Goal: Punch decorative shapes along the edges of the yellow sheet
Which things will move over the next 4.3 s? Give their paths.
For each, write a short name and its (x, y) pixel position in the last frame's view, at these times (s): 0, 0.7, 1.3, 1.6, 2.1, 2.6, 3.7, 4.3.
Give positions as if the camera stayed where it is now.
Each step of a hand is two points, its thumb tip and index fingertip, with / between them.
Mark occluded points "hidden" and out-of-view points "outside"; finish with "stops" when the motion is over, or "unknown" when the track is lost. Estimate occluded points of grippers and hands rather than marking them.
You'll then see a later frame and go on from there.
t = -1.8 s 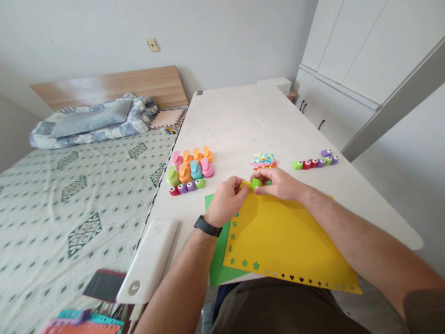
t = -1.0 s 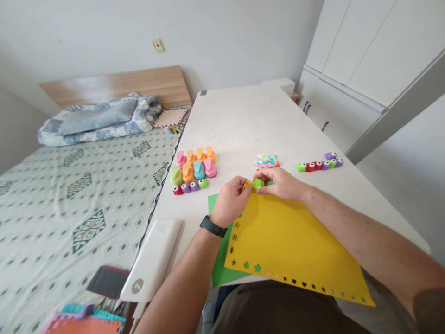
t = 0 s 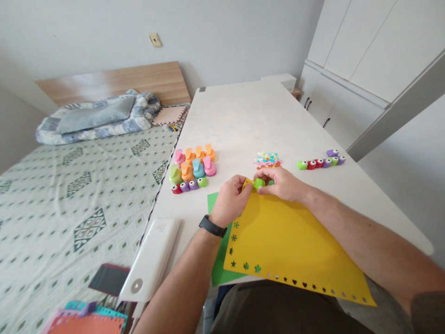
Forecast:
left hand: (253, 185)/(251, 188) (253, 184)/(251, 187) (257, 185)/(255, 183) (265, 193)/(257, 185) (264, 192)/(255, 186) (266, 192)/(256, 185) (264, 195)/(254, 195) (264, 193)/(250, 198)

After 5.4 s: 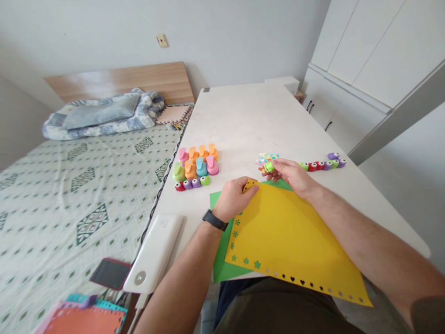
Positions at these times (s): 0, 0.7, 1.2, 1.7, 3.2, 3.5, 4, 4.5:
small green craft punch: (269, 167) (273, 162) (270, 163) (237, 167) (212, 180) stops
small purple craft punch: (334, 156) (334, 156) (334, 156) (334, 156) (334, 156) (333, 156) (333, 156) (307, 145)
right hand: (272, 162)/(267, 169) (275, 158)/(273, 163) (270, 164)/(270, 161) (237, 170)/(239, 166) (241, 160)/(245, 161) (307, 143)/(309, 142) (330, 156)/(337, 155) (309, 146)/(313, 145)

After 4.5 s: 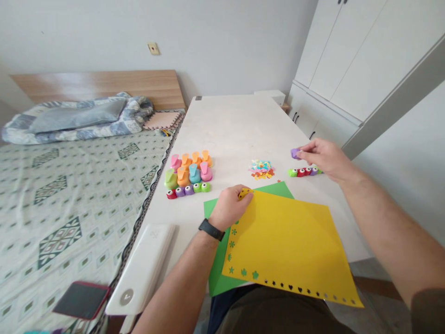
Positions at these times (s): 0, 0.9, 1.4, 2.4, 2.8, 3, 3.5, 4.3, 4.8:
small purple craft punch: (296, 153) (263, 184) (261, 185) (262, 190) (261, 191) stops
left hand: (251, 194)/(252, 196) (253, 193)/(254, 195) (254, 192)/(254, 195) (255, 192)/(253, 196) (255, 191)/(251, 199) (255, 192)/(251, 200) (255, 192)/(251, 201) (257, 193)/(256, 195) (266, 202)/(257, 193)
right hand: (298, 154)/(301, 153) (263, 191)/(261, 185) (262, 189)/(259, 186) (262, 198)/(260, 189) (261, 200)/(257, 190) (260, 200)/(256, 192) (259, 201)/(258, 194) stops

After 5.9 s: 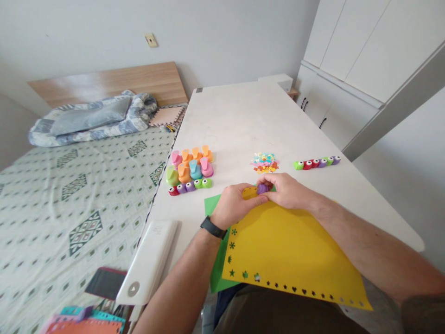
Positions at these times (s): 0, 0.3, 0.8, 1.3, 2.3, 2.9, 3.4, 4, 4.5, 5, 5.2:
small purple craft punch: (263, 188) (263, 184) (266, 174) (269, 168) (271, 165) (273, 163) (237, 169) (213, 180) stops
left hand: (267, 197)/(259, 191) (264, 197)/(259, 187) (257, 193)/(258, 189) (257, 193)/(257, 189) (257, 193)/(257, 188) (256, 193)/(257, 189) (256, 194)/(256, 190) (256, 196)/(256, 186) stops
right hand: (264, 197)/(259, 192) (262, 193)/(259, 187) (266, 168)/(263, 174) (271, 162)/(268, 170) (272, 160)/(269, 164) (271, 160)/(270, 160) (235, 175)/(234, 169) (210, 186)/(213, 184) (213, 188)/(211, 183) (212, 185)/(210, 180) (211, 184)/(211, 175)

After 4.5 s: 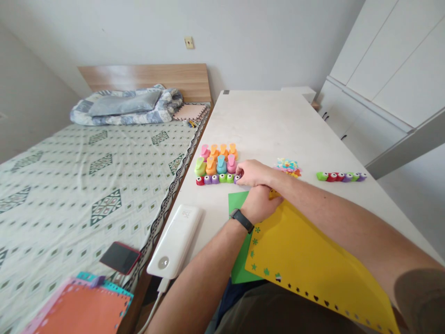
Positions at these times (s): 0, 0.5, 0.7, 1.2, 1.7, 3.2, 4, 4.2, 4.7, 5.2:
yellow paper sheet: (311, 252) (311, 253) (311, 252) (310, 249) (313, 247) (309, 241) stops
small green craft punch: (322, 176) (322, 176) (322, 176) (323, 176) (324, 175) (294, 186) (292, 190) stops
right hand: (239, 183)/(237, 178) (238, 181)/(236, 175) (238, 179)/(238, 171) (289, 165)/(290, 162) (330, 169)/(331, 164) (297, 193)/(290, 180) (296, 199)/(287, 186) (297, 198)/(288, 185) (297, 196)/(287, 186) (298, 199)/(291, 189)

